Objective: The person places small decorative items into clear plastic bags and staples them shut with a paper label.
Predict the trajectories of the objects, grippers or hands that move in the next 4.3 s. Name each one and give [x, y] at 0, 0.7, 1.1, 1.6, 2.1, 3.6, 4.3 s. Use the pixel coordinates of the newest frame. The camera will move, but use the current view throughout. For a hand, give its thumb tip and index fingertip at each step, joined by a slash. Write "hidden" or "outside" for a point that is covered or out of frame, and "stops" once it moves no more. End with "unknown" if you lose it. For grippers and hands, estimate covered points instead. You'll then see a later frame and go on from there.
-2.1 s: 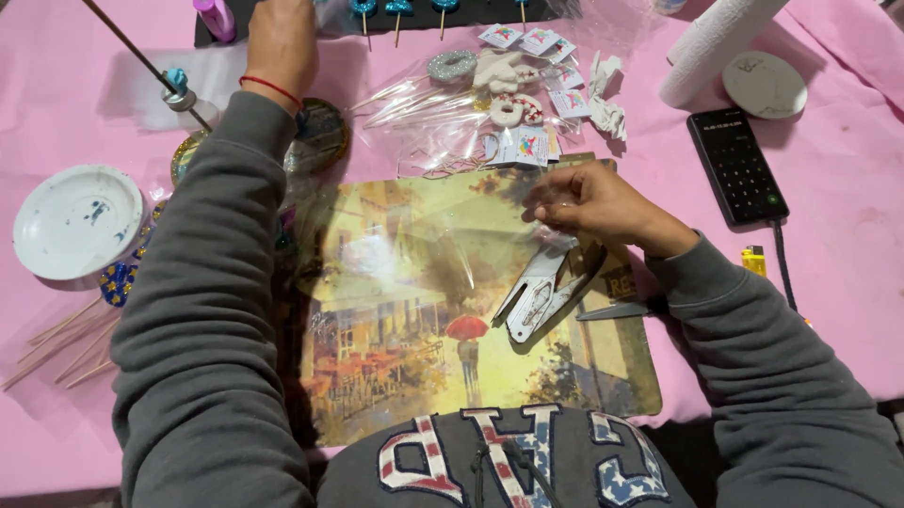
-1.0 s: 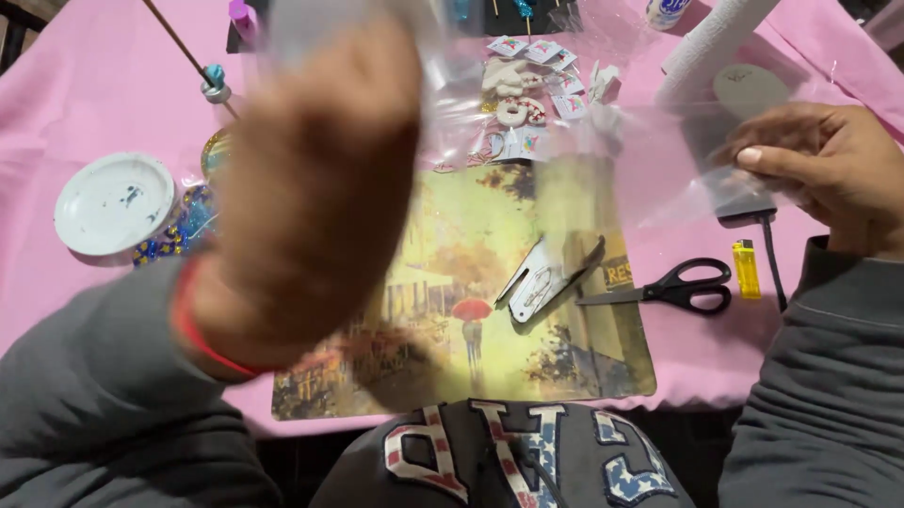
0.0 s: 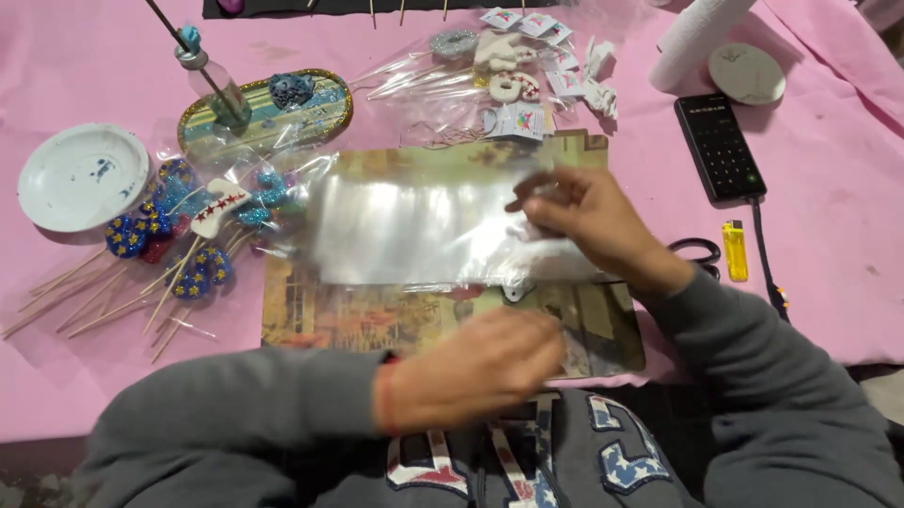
stack of clear plastic bags: [452, 233] [459, 247] [454, 274] [452, 279] [450, 184] [443, 195] [443, 185]
left hand: [542, 352]/[552, 345] [441, 291]/[451, 188] [429, 295]/[423, 215] [420, 275]/[417, 239] [401, 200]/[414, 176] [357, 216]/[366, 180] [364, 196]/[361, 175]
right hand: [530, 209]/[518, 192] [491, 261]/[497, 192] [488, 277]/[502, 214] [494, 254]/[501, 243] [504, 153]/[491, 149] [522, 188]/[508, 147] [559, 174]/[559, 135]

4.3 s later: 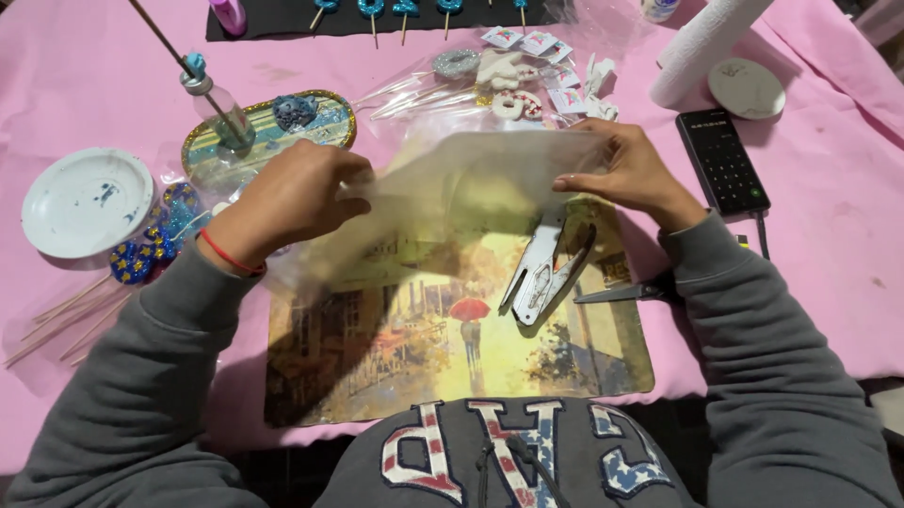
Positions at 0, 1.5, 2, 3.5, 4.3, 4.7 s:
stack of clear plastic bags: [445, 198] [453, 194] [448, 231] [459, 274] [418, 195] [429, 223]
left hand: [368, 209]/[364, 188] [361, 214]/[348, 218] [364, 249]/[359, 219] [362, 267]/[373, 236] [402, 196]/[403, 167] [413, 220]/[408, 213]
right hand: [558, 185]/[557, 147] [567, 189]/[569, 172] [536, 198]/[540, 185] [441, 240]/[456, 242] [423, 183]/[435, 170] [472, 181]/[459, 173]

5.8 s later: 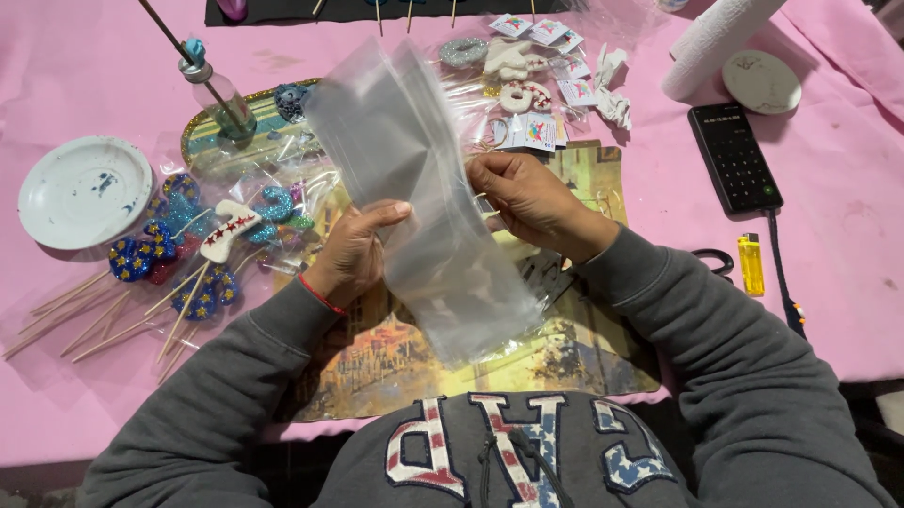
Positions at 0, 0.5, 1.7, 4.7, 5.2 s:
stack of clear plastic bags: [424, 206] [422, 208] [422, 210] [178, 44] [178, 44]
single clear plastic bag: hidden hidden [495, 173] [609, 176] [641, 191]
purple craft punch: [232, 7] [232, 7] [232, 7] [232, 7] [308, 72]
right hand: [466, 160]/[459, 179] [461, 192]/[465, 180] [528, 135]/[528, 125] [672, 161]/[669, 150] [686, 169]/[682, 159]

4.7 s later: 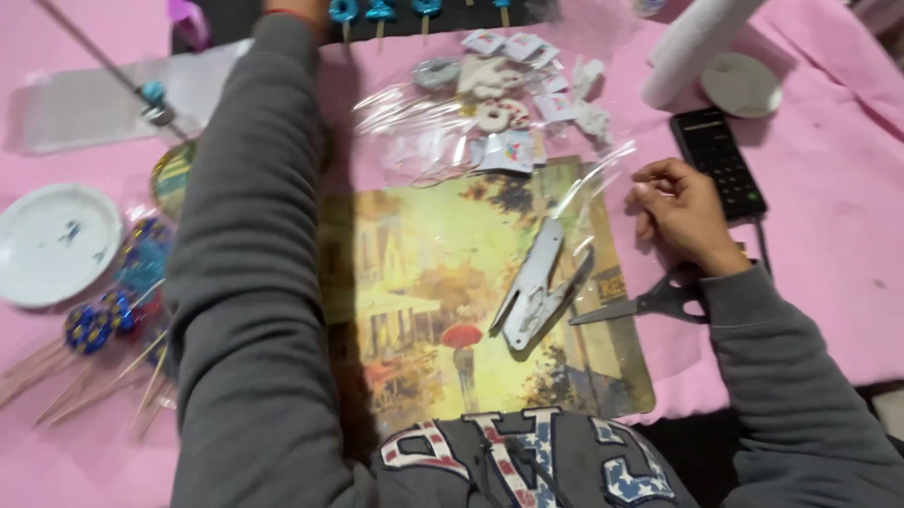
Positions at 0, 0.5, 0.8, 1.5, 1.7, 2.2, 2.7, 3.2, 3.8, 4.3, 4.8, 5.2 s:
single clear plastic bag: [579, 212] [609, 229] [609, 233] [632, 237] [602, 247] [602, 247] [602, 247] [602, 247] [602, 247] [602, 247] hidden hidden
purple craft punch: [188, 24] [272, 104] [310, 142] [366, 195] [350, 207] stops
bagged white decoration with red stars: [199, 300] [199, 300] [199, 300] [199, 300] [199, 300] [199, 300] [199, 300] [199, 300] [204, 303] [266, 265] [273, 341] [386, 327]
right hand: [642, 187]/[638, 176] [656, 196]/[651, 187] [654, 201]/[648, 193] [673, 193]/[691, 180] [615, 246]/[610, 223] [541, 312]/[528, 300] [537, 316]/[523, 307] [535, 309]/[522, 300] [540, 306]/[524, 299] [539, 304]/[522, 297] [494, 252]/[487, 223] [466, 191]/[530, 156]

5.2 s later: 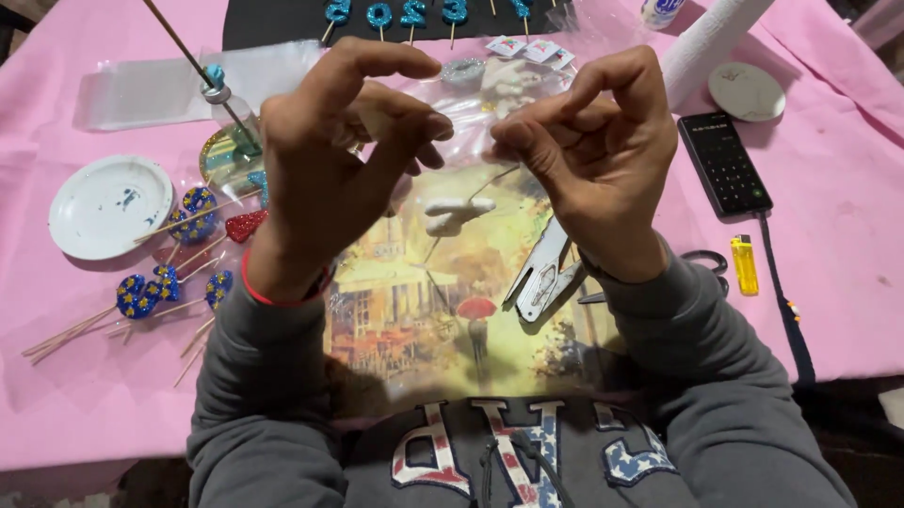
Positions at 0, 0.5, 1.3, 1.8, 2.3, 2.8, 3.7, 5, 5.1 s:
bagged white decoration with red stars: [456, 213] [488, 245] [486, 223] [502, 211] [473, 196] [471, 188] [463, 199] stops
left hand: [446, 119]/[424, 69] [463, 165]/[467, 157] [461, 154]/[451, 130] [468, 137]/[446, 119] [470, 166]/[465, 119] [464, 138]/[449, 134] [465, 132]/[470, 123] [463, 125]/[471, 118] [462, 124]/[470, 115]
right hand: [512, 138]/[580, 102] [530, 167]/[544, 133] [525, 153]/[533, 133] [544, 125]/[586, 87] [520, 162]/[533, 121] [511, 131]/[519, 131] [517, 140]/[519, 114] [524, 174]/[512, 153] [528, 177]/[546, 165]

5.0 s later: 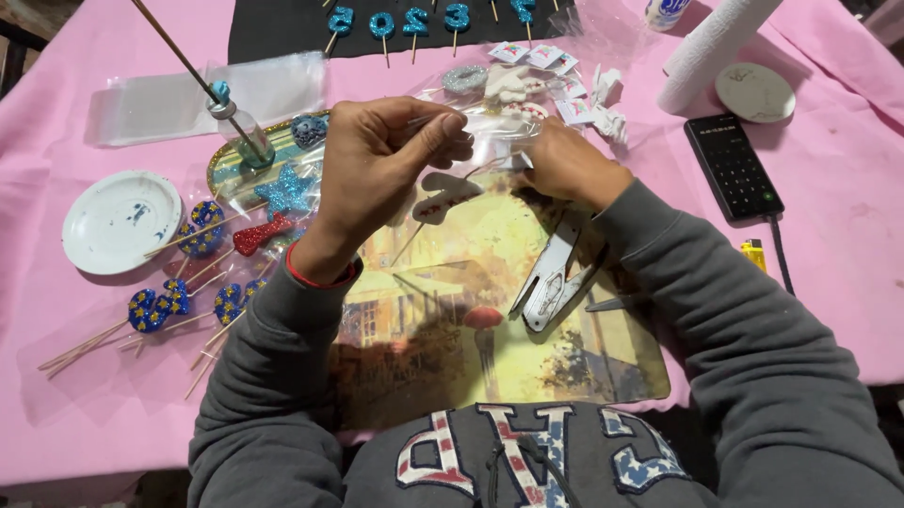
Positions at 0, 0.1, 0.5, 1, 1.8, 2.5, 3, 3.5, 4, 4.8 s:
bagged white decoration with red stars: [444, 196] [442, 194] [442, 194] [439, 194] [439, 197] [463, 219] [463, 223] [471, 227] [471, 223] [464, 221]
printed paper label: hidden hidden hidden [542, 153] [557, 115] [565, 145] [546, 155] [519, 187] [515, 178] [510, 173]
left hand: [457, 127]/[465, 120] [455, 126]/[463, 117] [458, 126]/[466, 117] [455, 129]/[463, 119] [464, 138]/[469, 128] [497, 174]/[498, 167] [498, 178]/[505, 174] [503, 184]/[513, 178] [503, 183]/[493, 174] [483, 161]/[484, 157]
right hand: [523, 175]/[511, 154] [527, 177]/[545, 165] [537, 165]/[541, 155] [534, 179]/[519, 126] [557, 91]/[570, 106] [590, 170]/[544, 116] [570, 170]/[562, 153] [528, 176]/[523, 151] [532, 167]/[521, 161] [516, 165]/[515, 145]

